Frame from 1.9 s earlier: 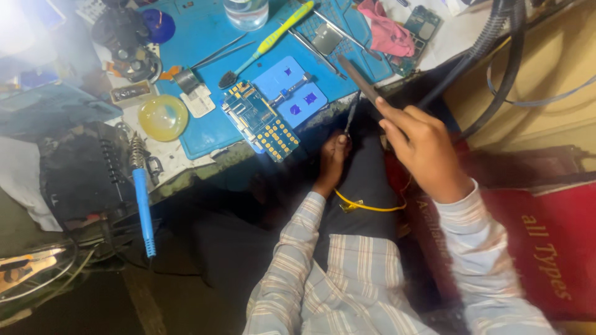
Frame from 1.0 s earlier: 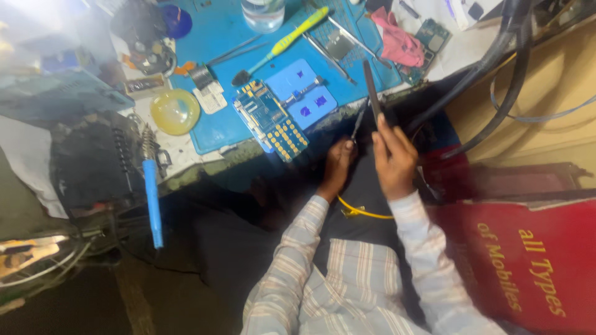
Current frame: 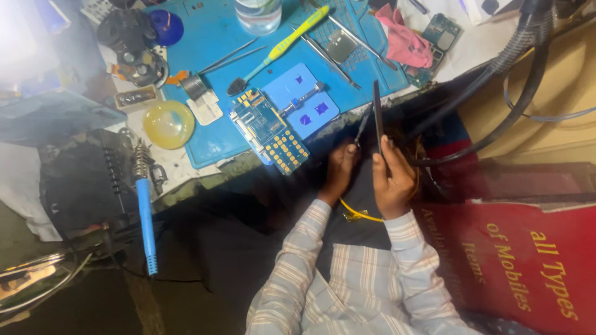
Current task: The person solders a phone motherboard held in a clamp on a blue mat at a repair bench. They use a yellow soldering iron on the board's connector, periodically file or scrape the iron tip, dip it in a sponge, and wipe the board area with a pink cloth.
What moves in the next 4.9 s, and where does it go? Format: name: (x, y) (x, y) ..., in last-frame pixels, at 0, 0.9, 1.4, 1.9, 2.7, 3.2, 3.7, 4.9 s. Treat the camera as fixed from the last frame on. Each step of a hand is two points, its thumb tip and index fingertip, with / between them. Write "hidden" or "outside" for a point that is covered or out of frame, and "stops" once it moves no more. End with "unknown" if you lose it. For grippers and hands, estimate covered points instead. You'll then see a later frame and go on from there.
yellow soldering iron: (354, 146) (353, 145) (352, 145) (354, 146) (354, 144) (354, 144) (341, 141) (352, 187)
flat metal file: (379, 117) (391, 129) (399, 133) (420, 103) (389, 115) (403, 155) (397, 47) (373, 49)
left hand: (352, 145)/(356, 156) (353, 143)/(354, 155) (365, 142)/(357, 147) (366, 143)/(361, 149) (367, 142)/(359, 148) (367, 141)/(359, 145) (353, 139)/(348, 141) (347, 209)/(343, 189)
right hand: (378, 155)/(386, 138) (395, 162)/(400, 144) (402, 170)/(409, 147) (421, 143)/(430, 119) (396, 150)/(399, 123) (402, 192)/(411, 172) (413, 68)/(422, 49) (373, 208)/(369, 181)

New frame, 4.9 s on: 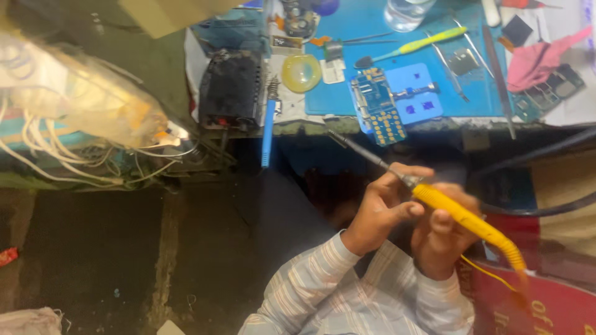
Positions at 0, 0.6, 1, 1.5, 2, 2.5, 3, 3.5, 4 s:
yellow soldering iron: (426, 194) (366, 97) (372, 97) (384, 89) (382, 89) (427, 115) (526, 155) (528, 163) (487, 193)
left hand: (416, 210)/(417, 193) (327, 143)/(333, 152) (324, 142)/(329, 152) (324, 142)/(328, 152) (324, 142)/(329, 152) (325, 142)/(329, 151) (320, 143)/(327, 150) (317, 145)/(327, 152) (323, 148)/(330, 154)
right hand: (443, 217)/(444, 196) (365, 105)/(373, 91) (371, 103)/(381, 89) (383, 95)/(392, 87) (381, 95)/(390, 86) (439, 129)/(451, 115) (569, 161)/(538, 149) (573, 170)/(537, 159) (507, 212)/(522, 194)

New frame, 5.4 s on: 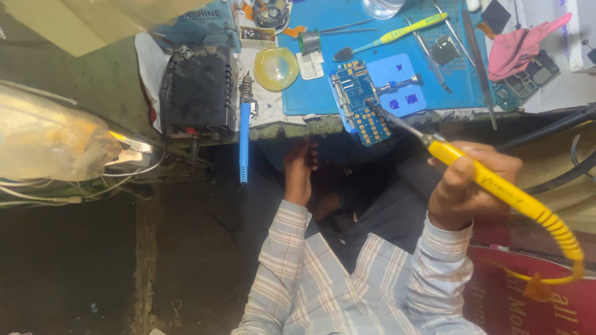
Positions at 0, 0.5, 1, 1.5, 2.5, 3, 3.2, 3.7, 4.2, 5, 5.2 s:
yellow soldering iron: (451, 156) (444, 158) (449, 158) (454, 158) (450, 147) (458, 159) (445, 164) (441, 164) (450, 167) (435, 173) (429, 169)
right hand: (457, 169)/(472, 156) (456, 167)/(473, 157) (457, 168)/(474, 157) (466, 169)/(485, 156) (462, 163)/(483, 144) (473, 171)/(486, 158) (459, 174)/(480, 159) (447, 180)/(470, 165) (452, 181)/(473, 171) (441, 192)/(464, 176) (432, 185)/(454, 173)

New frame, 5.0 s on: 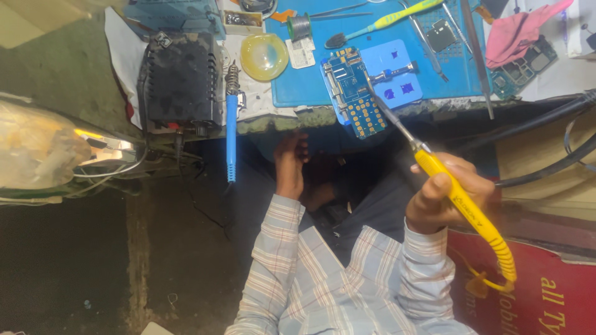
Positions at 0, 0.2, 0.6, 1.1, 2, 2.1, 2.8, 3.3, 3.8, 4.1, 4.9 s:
yellow soldering iron: (430, 165) (424, 160) (425, 169) (425, 161) (421, 166) (422, 167) (428, 163) (415, 166) (447, 187) (499, 179) (509, 198)
left hand: (295, 135)/(302, 137) (294, 136)/(302, 137) (294, 137)/(302, 136) (294, 136)/(303, 137) (293, 133)/(301, 135) (294, 134)/(302, 135) (293, 135)/(301, 136) (293, 135)/(299, 135) (292, 137)/(299, 137) (296, 137)/(303, 137) (332, 131)/(322, 114)
right hand: (436, 184)/(460, 167) (427, 176)/(449, 164) (428, 185)/(450, 168) (427, 177)/(448, 165) (416, 182)/(441, 166) (425, 188)/(451, 168) (421, 183)/(441, 169) (416, 186)/(442, 169) (463, 208)/(481, 184) (524, 207)/(511, 179) (522, 203)/(510, 181)

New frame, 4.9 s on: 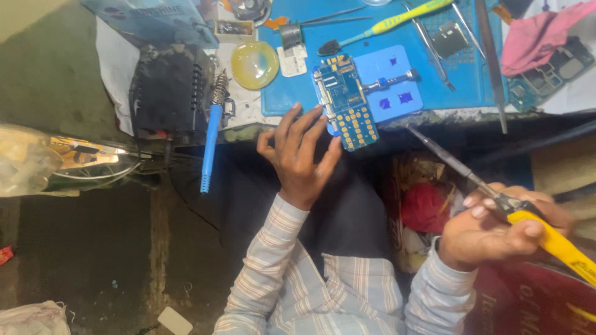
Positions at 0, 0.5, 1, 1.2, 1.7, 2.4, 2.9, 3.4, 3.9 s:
yellow soldering iron: (527, 223) (503, 207) (457, 183) (461, 185) (461, 180) (470, 178) (459, 174) (462, 175) (564, 211)
right hand: (540, 231)/(532, 203) (504, 206)/(515, 190) (441, 182)/(464, 167) (446, 185)/(470, 169) (446, 182)/(467, 166) (461, 172)/(475, 163) (449, 171)/(464, 161) (454, 173)/(470, 161) (577, 228)/(559, 203)

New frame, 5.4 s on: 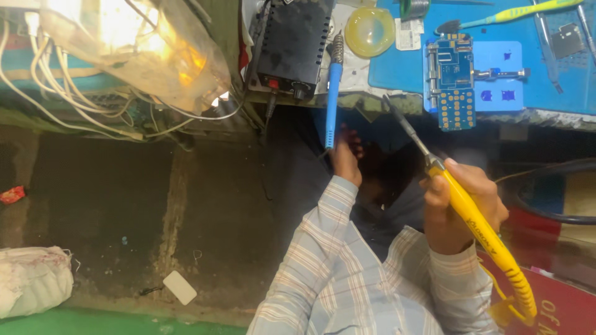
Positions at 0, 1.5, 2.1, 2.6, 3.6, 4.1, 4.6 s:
yellow soldering iron: (445, 183) (566, 209) (553, 189) (552, 192) (509, 213) (506, 230) (507, 236)
right hand: (438, 175)/(452, 166) outside/(548, 193) (587, 190)/(538, 189) (590, 196)/(533, 187) (506, 223)/(512, 204) (495, 234)/(511, 220) (510, 243)/(510, 221)

